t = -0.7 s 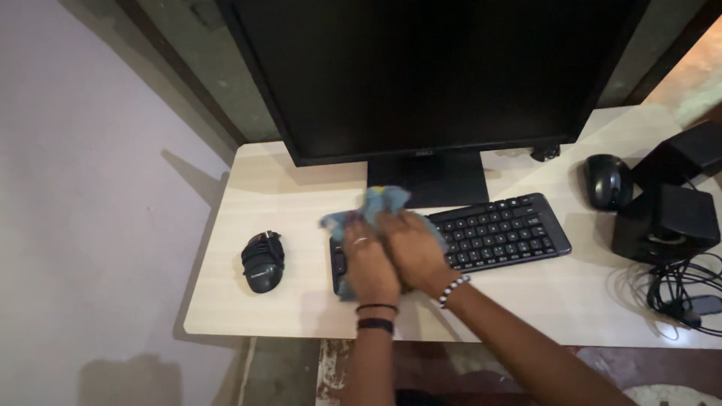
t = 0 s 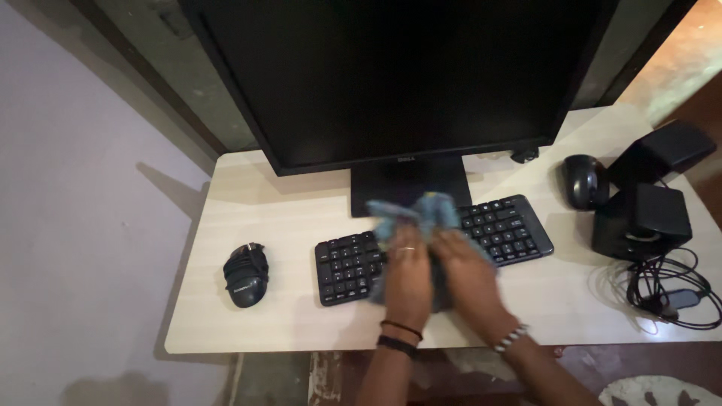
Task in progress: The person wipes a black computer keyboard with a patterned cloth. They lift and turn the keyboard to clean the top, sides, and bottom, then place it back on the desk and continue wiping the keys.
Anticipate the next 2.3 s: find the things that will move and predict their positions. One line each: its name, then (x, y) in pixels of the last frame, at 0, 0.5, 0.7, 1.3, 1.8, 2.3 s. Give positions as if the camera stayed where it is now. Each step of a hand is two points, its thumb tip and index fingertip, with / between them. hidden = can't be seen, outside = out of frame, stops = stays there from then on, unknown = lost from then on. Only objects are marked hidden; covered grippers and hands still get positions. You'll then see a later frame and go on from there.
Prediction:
blue patterned cloth: (424, 237) (463, 231) (416, 234) (384, 241) (474, 236) (368, 241)
left hand: (419, 253)/(415, 224) (445, 264)/(448, 231) (399, 263)/(387, 227) (387, 258)/(369, 232) (461, 265)/(473, 231) (350, 277)/(343, 233)
right hand: (448, 259)/(436, 235) (476, 250)/(476, 217) (408, 262)/(408, 227) (395, 284)/(389, 248) (500, 247)/(493, 217) (362, 276)/(369, 229)

